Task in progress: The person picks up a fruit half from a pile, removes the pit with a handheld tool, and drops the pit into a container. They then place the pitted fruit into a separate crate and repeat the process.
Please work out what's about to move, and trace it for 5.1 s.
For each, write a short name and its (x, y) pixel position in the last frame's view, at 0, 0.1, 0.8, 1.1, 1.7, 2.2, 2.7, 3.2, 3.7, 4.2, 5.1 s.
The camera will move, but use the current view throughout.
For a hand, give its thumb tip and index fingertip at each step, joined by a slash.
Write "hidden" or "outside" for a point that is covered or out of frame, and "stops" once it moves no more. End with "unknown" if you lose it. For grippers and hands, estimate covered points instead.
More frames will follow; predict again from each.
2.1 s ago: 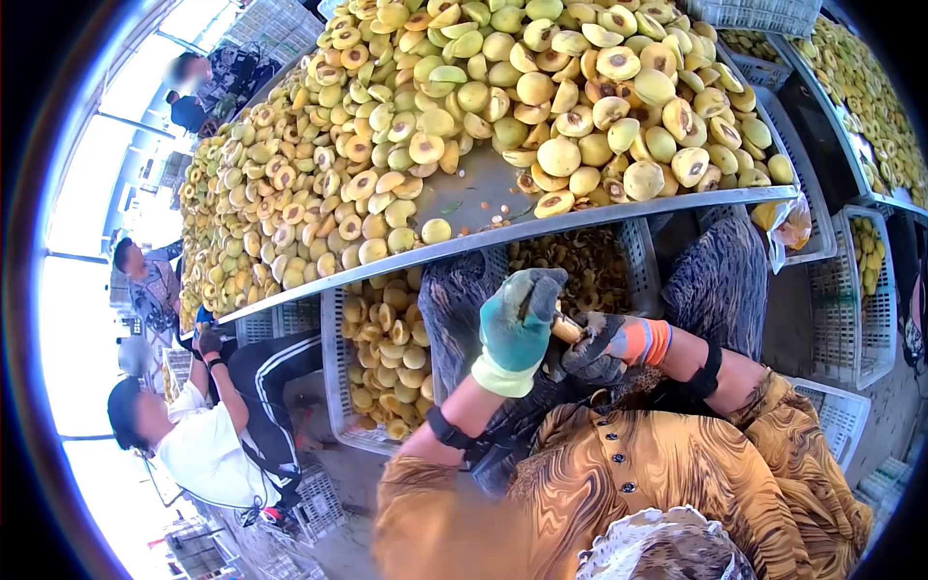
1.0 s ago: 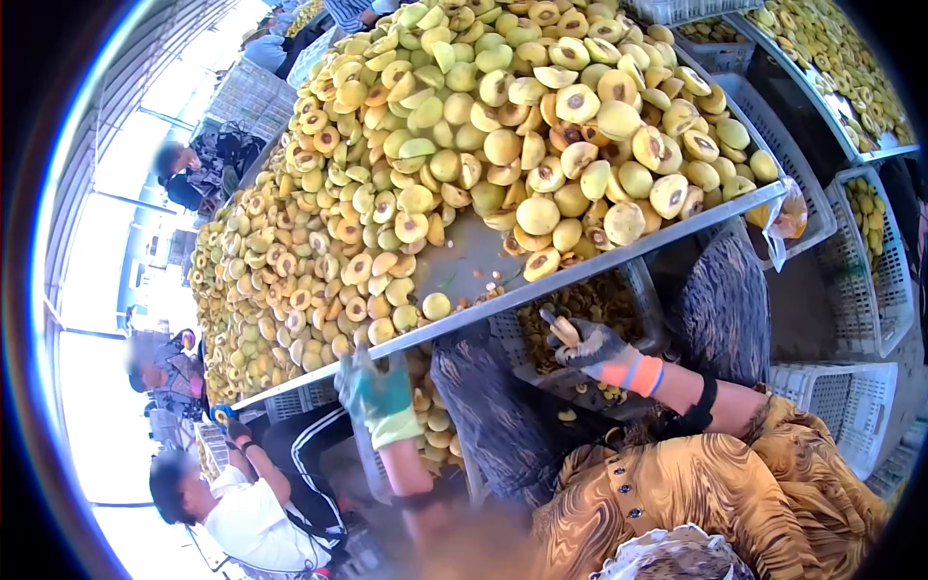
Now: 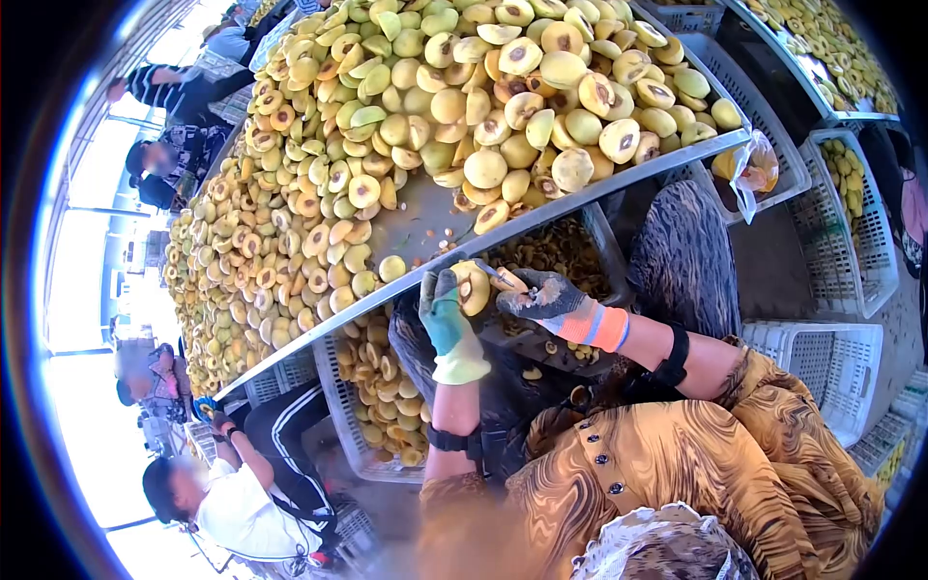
wooden-handled pitting tool: (508, 280) (508, 280) (517, 314) (508, 325) (508, 280) (506, 306) (508, 291) (502, 276) (510, 295) (517, 306) (512, 288)
yellow fruit half: (468, 287) (478, 289) (487, 302) (492, 311) (454, 316) hidden hidden hidden hidden hidden hidden
yellow fruit half: (364, 190) (364, 190) (364, 190) (364, 190) (364, 190) (364, 190) (383, 217) (469, 278) hidden hidden (343, 406)
left hand: (439, 271)/(450, 261) (445, 275)/(452, 260) (487, 273)/(483, 268) (489, 284)/(502, 287) (431, 290)/(448, 282) (355, 232)/(334, 227) (388, 213)/(371, 216) (453, 267)/(453, 250) (472, 259)/(472, 258) (481, 270)/(479, 272) (343, 400)/(322, 400)
right hand: (507, 301)/(491, 284) (508, 304)/(494, 290) (513, 342)/(505, 325) (526, 355)/(529, 364) (509, 316)/(502, 323) (512, 329)/(495, 310) (507, 316)/(500, 302) (498, 307)/(489, 282) (502, 319)/(493, 304) (516, 333)/(502, 317) (509, 316)/(510, 317)

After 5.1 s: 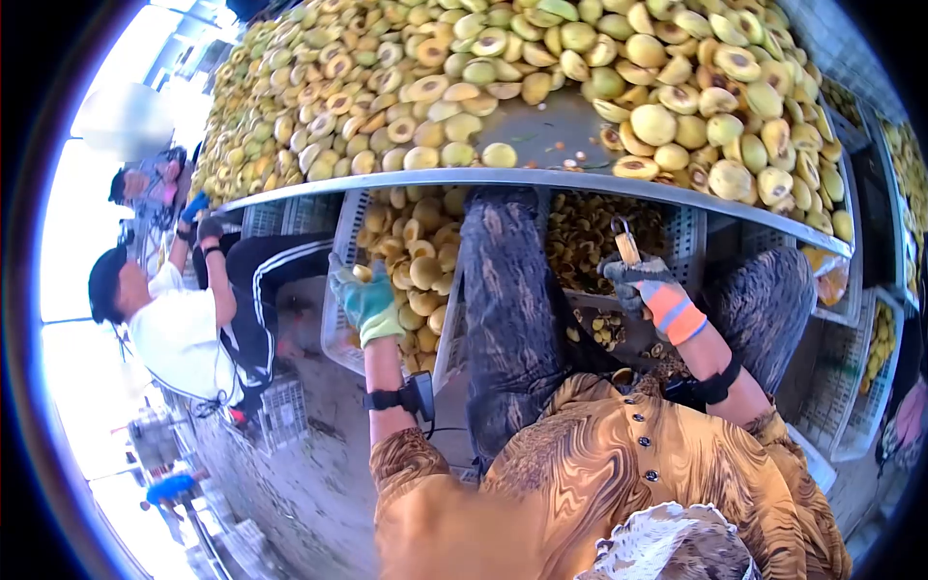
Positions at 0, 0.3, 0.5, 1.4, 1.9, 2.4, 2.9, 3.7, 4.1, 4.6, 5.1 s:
wooden-handled pitting tool: (626, 245) (620, 253) (616, 253) (613, 257) (606, 261) (609, 266) (610, 267) (614, 268) (608, 272) (607, 269) (593, 271)
white plastic crate of fruit halves: (406, 278) (406, 278) (406, 278) (400, 278) (387, 281) (396, 283) (382, 291) (391, 281) (393, 276) (400, 272) (400, 272)
left hand: (366, 266)/(341, 256) (442, 272)/(436, 244) (441, 239)/(429, 210) (396, 302)/(371, 274) (392, 305)/(376, 295) (364, 309)/(359, 311) (362, 303)/(357, 305) (399, 310)/(387, 309) (429, 271)/(417, 260) (407, 202)/(405, 197) (418, 81)/(387, 74)
right hand: (610, 269)/(607, 270) (607, 273)/(605, 275) (605, 274)/(603, 277) (606, 277)/(603, 278) (605, 282)/(601, 283) (608, 284)/(604, 284) (612, 284)/(606, 284) (600, 293)/(600, 295) (594, 294)/(604, 300) (593, 291)/(599, 293) (589, 294)/(587, 278)

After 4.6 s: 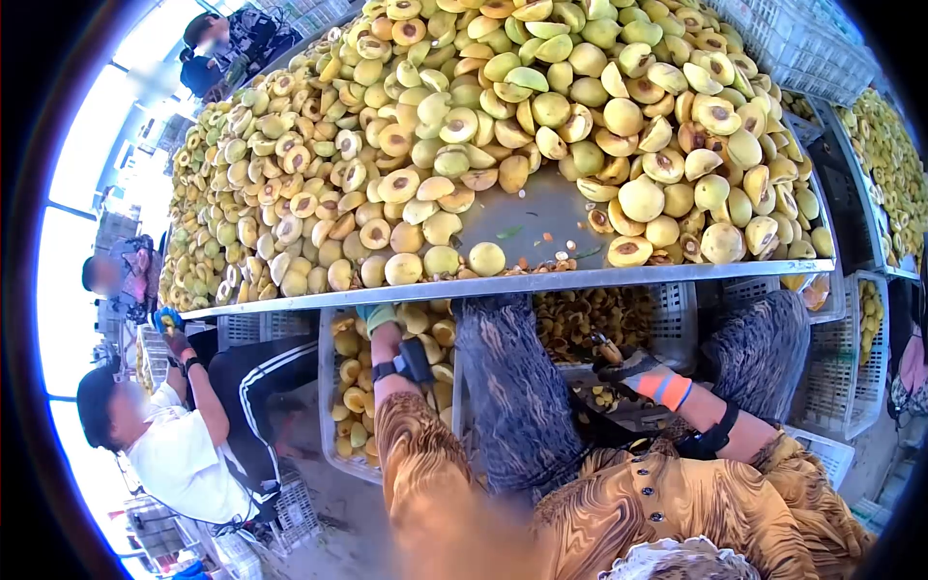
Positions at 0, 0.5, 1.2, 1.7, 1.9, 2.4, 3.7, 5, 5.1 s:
wooden-handled pitting tool: (609, 351) (599, 360) (631, 342) (641, 327) (638, 325) (634, 344) (648, 323) (627, 336) (630, 333)
yellow fruit half: hidden hidden (534, 236) (594, 306) (627, 318) hidden (497, 340) hidden hidden
yellow fruit half: hidden hidden hidden (480, 201) (480, 201) (480, 201) (480, 201) (585, 324) (586, 315)
left hand: (389, 303)/(385, 297) (391, 185)/(354, 178) (552, 222)/(528, 212) (575, 295)/(574, 282) (624, 296)/(616, 287) (636, 304)/(632, 299) (478, 317)/(476, 302) (570, 304)/(578, 297) (573, 308)/(574, 293)
right hand: (600, 376)/(604, 374) (599, 384)/(592, 367) (623, 371)/(615, 342) (633, 358)/(625, 330) (631, 350)/(623, 330) (625, 366)/(609, 347) (640, 351)/(626, 353) (618, 367)/(610, 339) (620, 365)/(613, 342)

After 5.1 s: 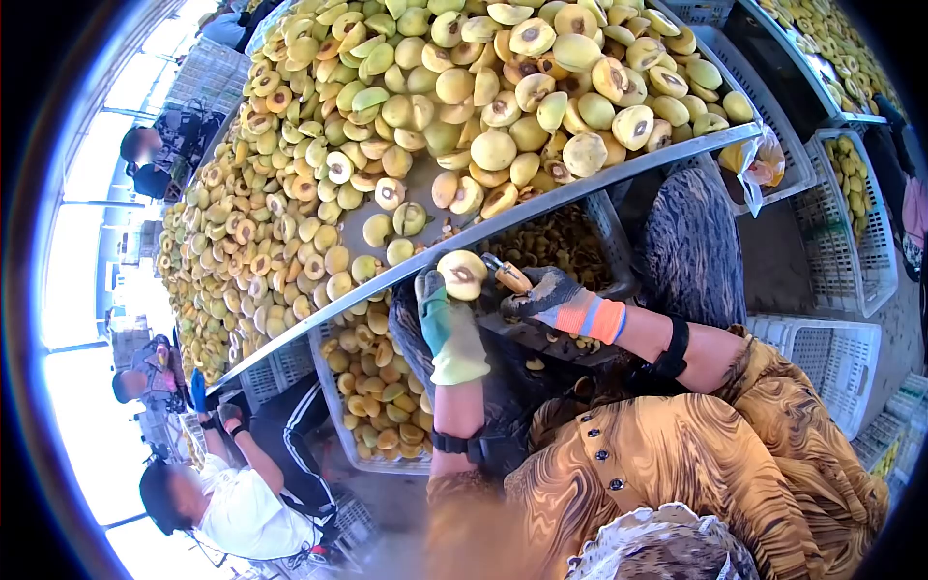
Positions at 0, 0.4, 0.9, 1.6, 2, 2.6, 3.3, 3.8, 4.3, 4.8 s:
wooden-handled pitting tool: (509, 275) (507, 286) (509, 286) (512, 287) (521, 311) (523, 323) (527, 262) (512, 279) (509, 272) (516, 268)
yellow fruit half: (461, 274) (464, 288) (476, 277) (486, 279) hidden hidden (388, 323) hidden hidden hidden
yellow fruit half: (377, 229) (377, 229) (377, 229) (377, 229) (377, 229) (377, 229) (377, 229) (373, 223) (427, 224) (435, 216)
left hand: (432, 273)/(436, 260) (438, 273)/(438, 263) (460, 272)/(459, 254) (475, 269)/(478, 259) (488, 285)/(481, 272) (494, 302)/(493, 292) (366, 319)/(372, 307) (378, 229)/(357, 209) (391, 242)/(384, 226) (447, 222)/(417, 201)
right hand: (504, 308)/(499, 289) (501, 315)/(496, 298) (507, 313)/(500, 300) (518, 323)/(510, 318) (518, 338)/(514, 331) (530, 351)/(515, 343) (529, 278)/(515, 286) (509, 308)/(505, 295) (505, 304)/(500, 291) (511, 298)/(505, 281)

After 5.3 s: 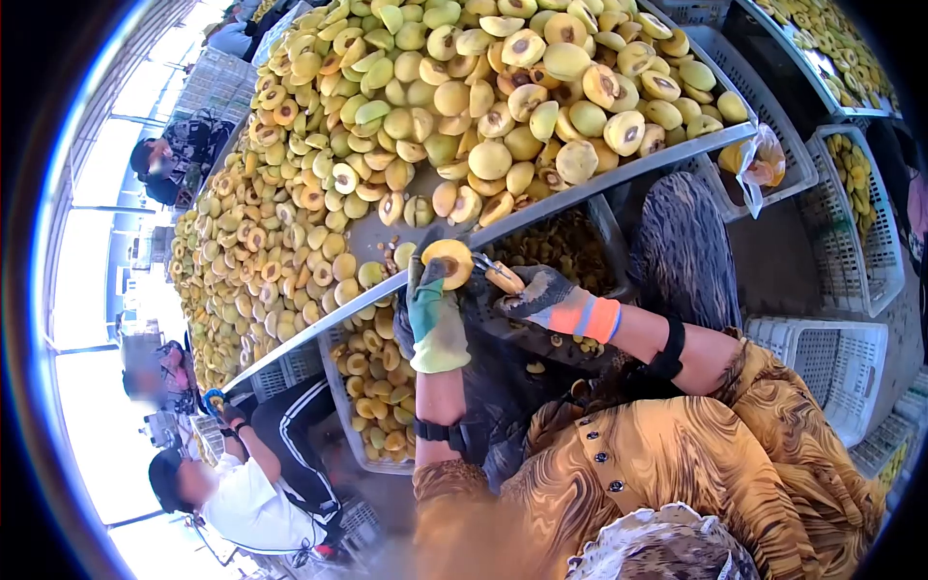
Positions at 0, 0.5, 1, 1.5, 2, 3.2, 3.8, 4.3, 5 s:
wooden-handled pitting tool: (502, 275) (507, 284) (512, 290) (509, 312) (533, 322) (517, 289) (510, 298) stops
yellow fruit half: (447, 264) (483, 272) (482, 290) (481, 309) (480, 329) hidden hidden hidden hidden
left hand: (438, 260)/(430, 242) (465, 261)/(468, 250) (473, 269)/(467, 257) (471, 285)/(474, 274) (468, 308)/(495, 305) (425, 428)/(400, 424) (390, 439)/(364, 436) (365, 418)/(351, 414) (371, 410)/(366, 409)
right hand: (500, 306)/(491, 289) (500, 312)/(493, 295) (514, 315)/(505, 304) (517, 336)/(519, 337) (537, 328)/(524, 337) (514, 309)/(516, 310) (509, 321)/(514, 324) (510, 317)/(516, 322) (509, 311)/(516, 317)

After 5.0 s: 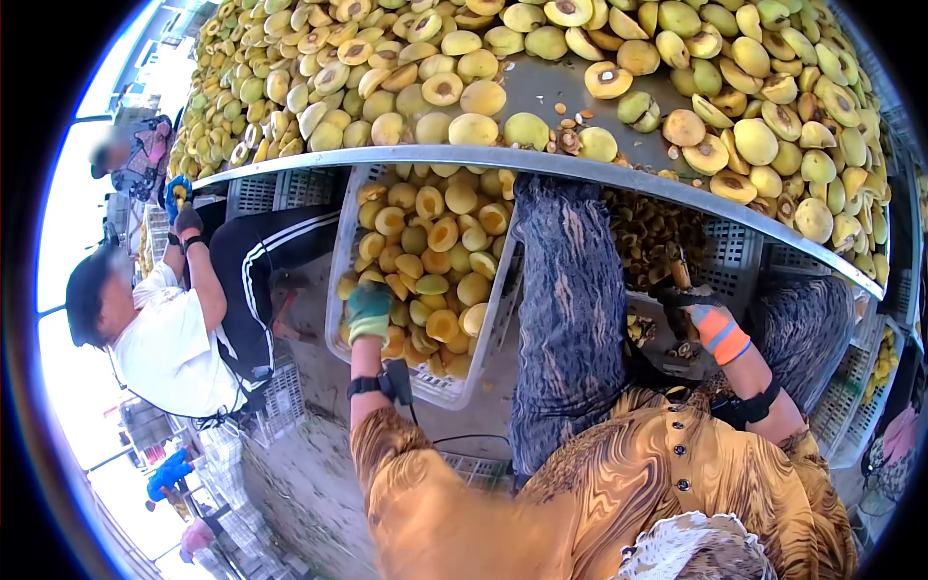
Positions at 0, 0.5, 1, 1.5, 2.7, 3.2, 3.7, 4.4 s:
wooden-handled pitting tool: (680, 271) (678, 272) (671, 272) (669, 281) (702, 277) (804, 253) (732, 263) (703, 273)
yellow fruit half: (608, 80) (608, 80) (608, 80) (608, 80) (611, 68) (664, 204) hidden hidden
left hand: (381, 287)/(374, 282) (380, 220)/(363, 211) (478, 158)/(461, 146) (494, 195)/(491, 192) (648, 83)/(606, 62) (669, 169)/(673, 153) (714, 230)/(710, 221) (728, 229)/(711, 224)
right hand: (670, 287)/(669, 296) (667, 285)/(667, 296) (667, 290)/(668, 301) (664, 298)/(665, 311) (692, 304)/(682, 281) (809, 291)/(792, 240) (720, 293)/(709, 266) (693, 296)/(685, 279)

